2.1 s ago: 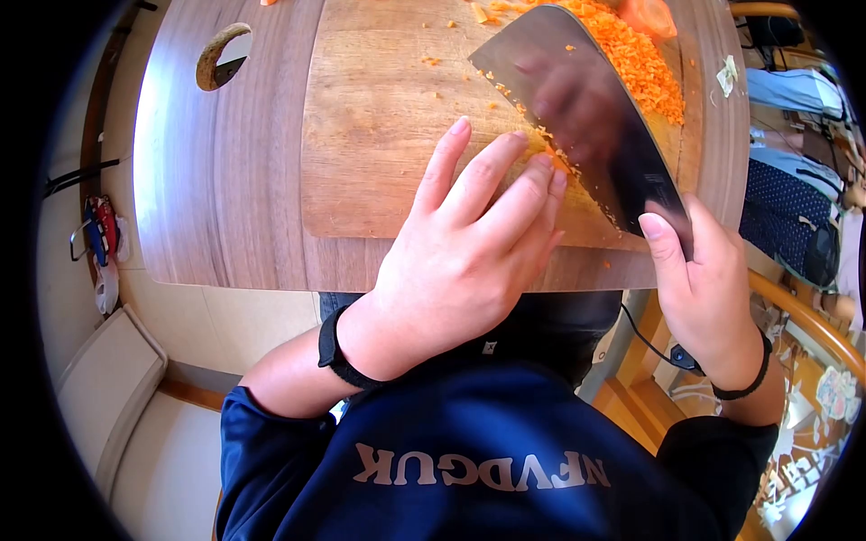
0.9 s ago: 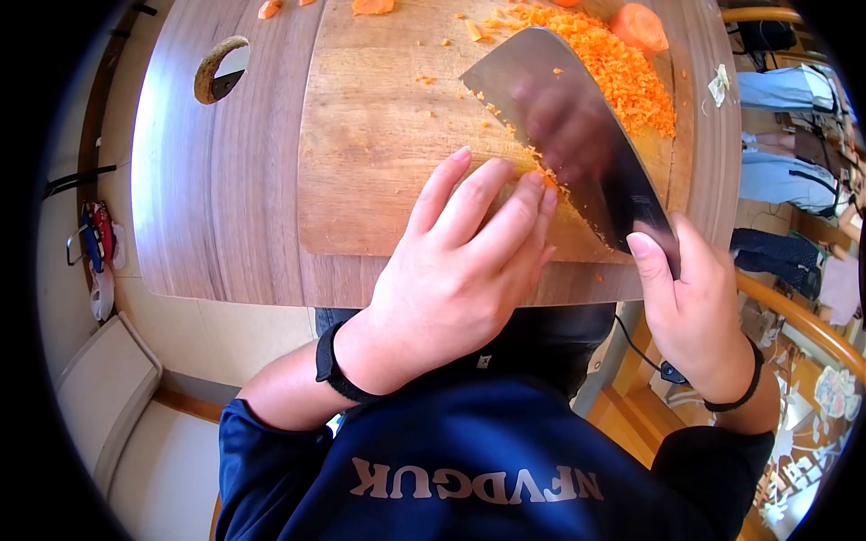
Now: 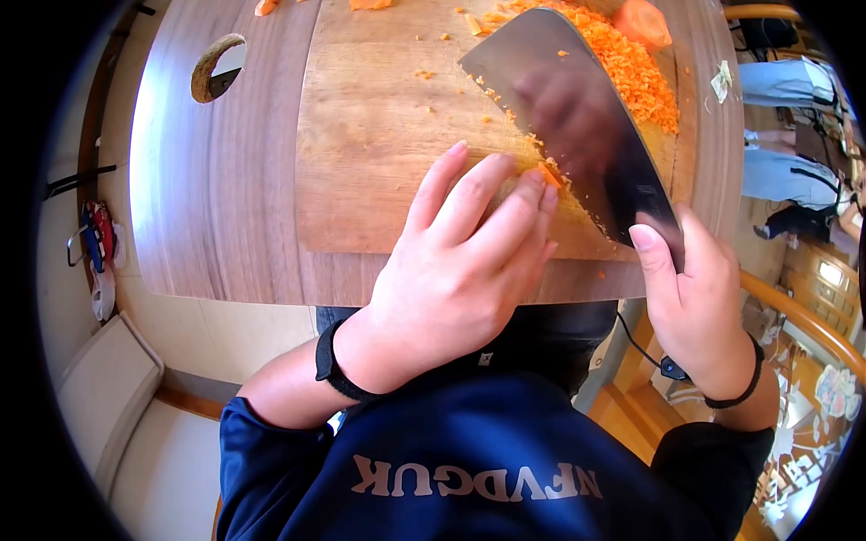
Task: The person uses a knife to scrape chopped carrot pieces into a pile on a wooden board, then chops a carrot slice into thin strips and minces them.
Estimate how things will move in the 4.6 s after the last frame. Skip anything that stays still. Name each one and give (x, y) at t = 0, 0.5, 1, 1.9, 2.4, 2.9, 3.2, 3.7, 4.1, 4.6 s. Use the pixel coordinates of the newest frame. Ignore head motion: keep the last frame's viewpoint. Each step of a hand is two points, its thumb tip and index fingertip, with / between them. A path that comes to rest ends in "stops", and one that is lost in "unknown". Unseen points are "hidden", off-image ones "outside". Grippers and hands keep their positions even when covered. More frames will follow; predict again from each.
steel cleaver with white handle: (583, 124) (584, 134) (586, 134) (586, 125) (581, 130) (582, 131) (590, 121) (631, 107) (643, 122) (647, 117)
small bunch of cut carrot pieces: (545, 176) (546, 175) (546, 174) (545, 170) (542, 170) (543, 170) (545, 171) (557, 166) (559, 164) (570, 170)
right hand: (631, 228)/(652, 222) (631, 237)/(651, 225) (633, 238)/(653, 231) (630, 229)/(647, 224) (628, 234)/(647, 226) (621, 232)/(639, 221) (632, 228)/(648, 221) (664, 213)/(667, 208) (682, 215)/(665, 214) (688, 209)/(667, 209)

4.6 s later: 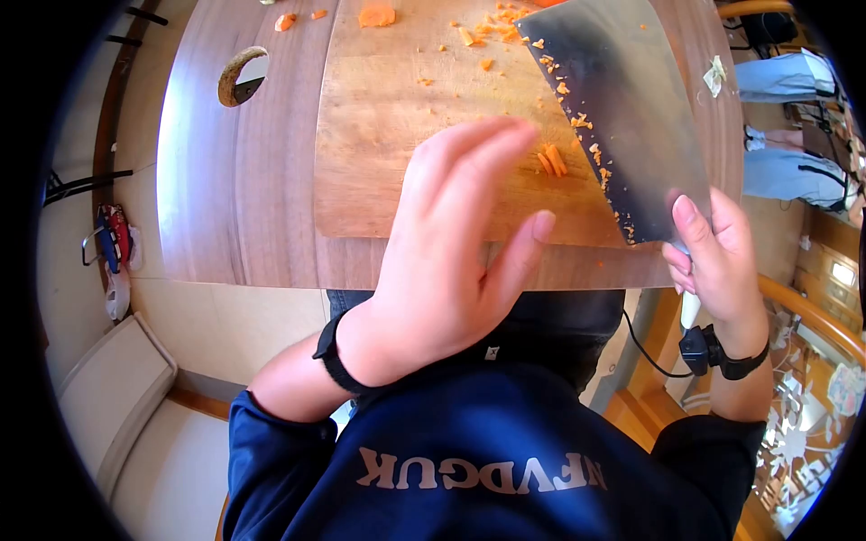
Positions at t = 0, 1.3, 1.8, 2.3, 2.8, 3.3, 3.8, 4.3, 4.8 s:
steel cleaver with white handle: (631, 114) (719, 116) (700, 143) (713, 156) (713, 165) stops
small bunch of cut carrot pieces: (551, 161) (581, 161) (593, 166) (552, 160) (551, 161) (569, 164) (564, 164) (564, 161) (572, 170)
left hand: (527, 208)/(531, 126) (568, 83)/(588, 114) (587, 132)/(581, 121) (522, 161)/(537, 132) (515, 154)/(532, 147) (539, 155)/(574, 141) (541, 158)/(560, 147) (547, 167)/(546, 148) (536, 182)/(544, 163)
right hand: (673, 196)/(656, 200) (736, 155)/(726, 192) (717, 188)/(693, 187) (713, 214)/(690, 213) (715, 220)/(693, 201) (716, 219)/(690, 202) (714, 218)/(687, 202) (713, 217)/(689, 199) (714, 217)/(691, 195)

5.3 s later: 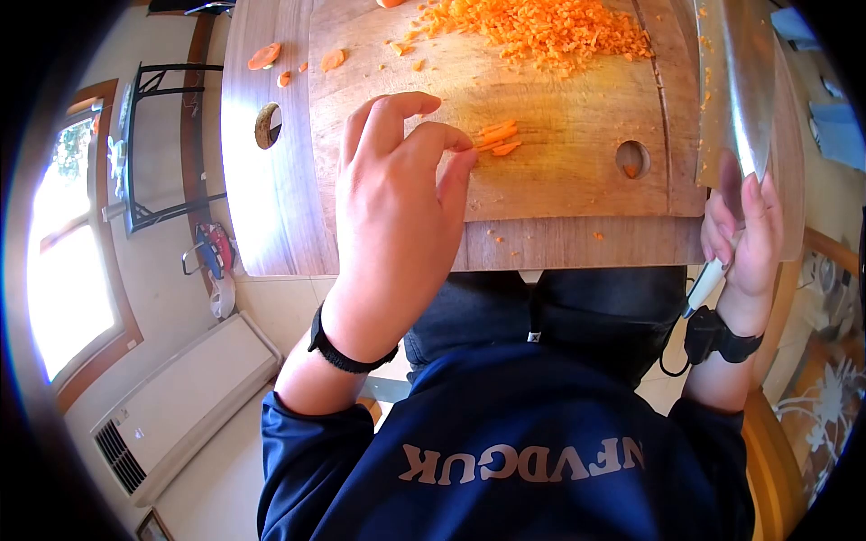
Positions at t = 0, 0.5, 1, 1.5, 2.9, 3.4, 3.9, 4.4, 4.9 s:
steel cleaver with white handle: (735, 91) (737, 90) (735, 89) hidden (738, 86) (690, 90) (602, 103) (546, 104) (542, 107)
left hand: (452, 156)/(452, 142) (470, 149)/(468, 136) (456, 135)/(445, 136) (451, 117)/(424, 140) (438, 152)/(416, 132) (506, 240)/(502, 137) (522, 248)/(506, 142) (526, 240)/(497, 137) (530, 240)/(498, 138)

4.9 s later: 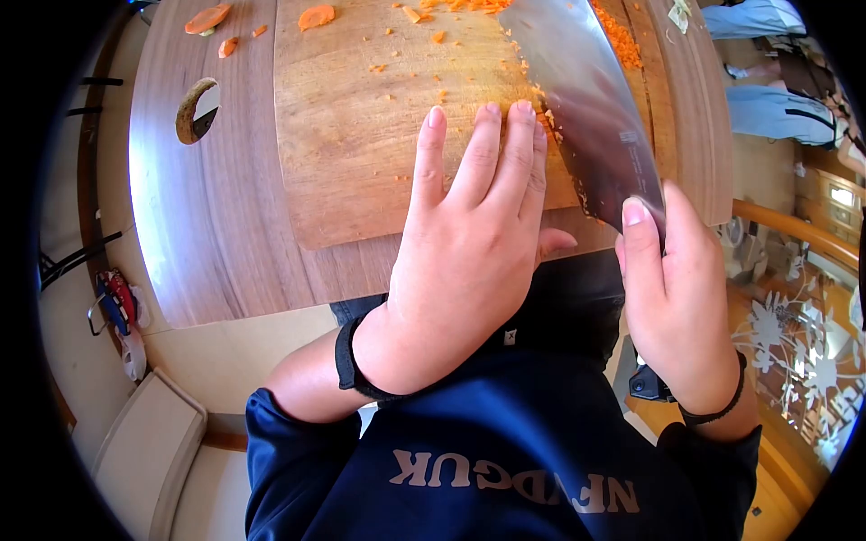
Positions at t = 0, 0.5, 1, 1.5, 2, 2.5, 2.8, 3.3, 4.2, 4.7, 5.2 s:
steel cleaver with white handle: (593, 101) (586, 103) (594, 101) (588, 100) (578, 102) (586, 109) (587, 105) (614, 98) (591, 105) (579, 108) (588, 103)
right hand: (625, 204)/(630, 210) (617, 203)/(628, 210) (618, 201)/(624, 204) (617, 201)/(627, 205) (610, 201)/(614, 199) (616, 205)/(627, 212) (617, 204)/(628, 211) (636, 199)/(642, 205) (627, 199)/(623, 201) stops

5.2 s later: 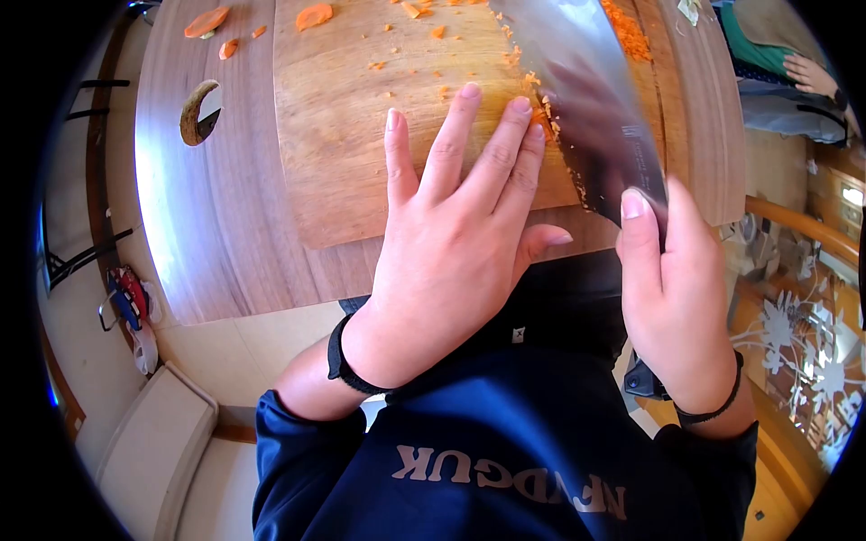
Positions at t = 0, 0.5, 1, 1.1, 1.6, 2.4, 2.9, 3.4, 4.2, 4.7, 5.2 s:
steel cleaver with white handle: (591, 95) (592, 95) (588, 99) (587, 101) (575, 104) (580, 98) (570, 103) (578, 97) (579, 98) (572, 99) (566, 93)

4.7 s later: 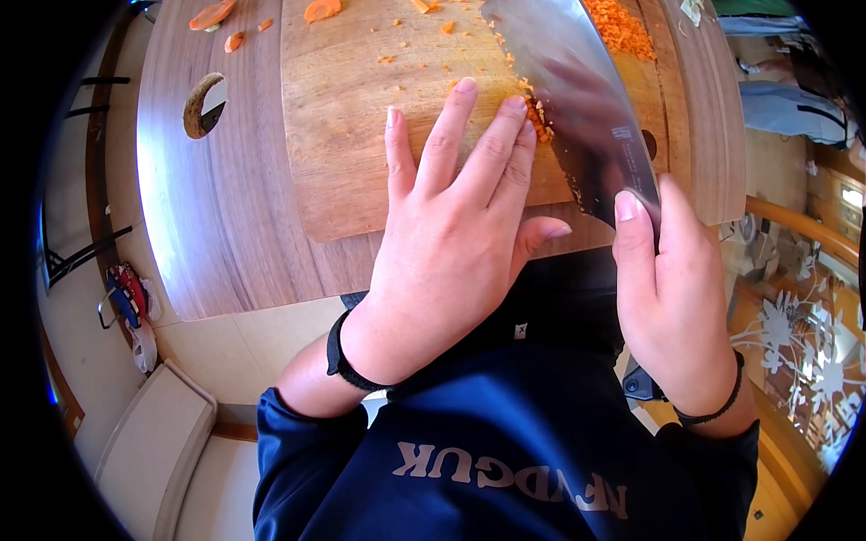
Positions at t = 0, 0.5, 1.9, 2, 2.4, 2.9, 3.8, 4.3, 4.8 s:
steel cleaver with white handle: (579, 96) (573, 90) (641, 83) (642, 83) (607, 72) (593, 130) (593, 160) (577, 155) (628, 116)
small bunch of cut carrot pieces: (536, 119) (536, 113) (536, 113) (536, 113) (536, 113) (579, 83) (602, 93) (602, 93) (626, 117)
left hand: (552, 219)/(524, 123) (549, 220)/(515, 126) (604, 190)/(574, 77) (595, 181)/(573, 80) (508, 113)/(509, 91) (645, 202)/(588, 101) (613, 173)/(578, 85) (514, 84)/(518, 60) outside
right hand: (618, 198)/(626, 204) (610, 191)/(623, 193) (677, 167)/(654, 170) (685, 168)/(661, 172) (703, 168)/(714, 155) (688, 173)/(684, 140) (680, 185)/(674, 152) (686, 184)/(688, 154) (734, 164)/(743, 145)

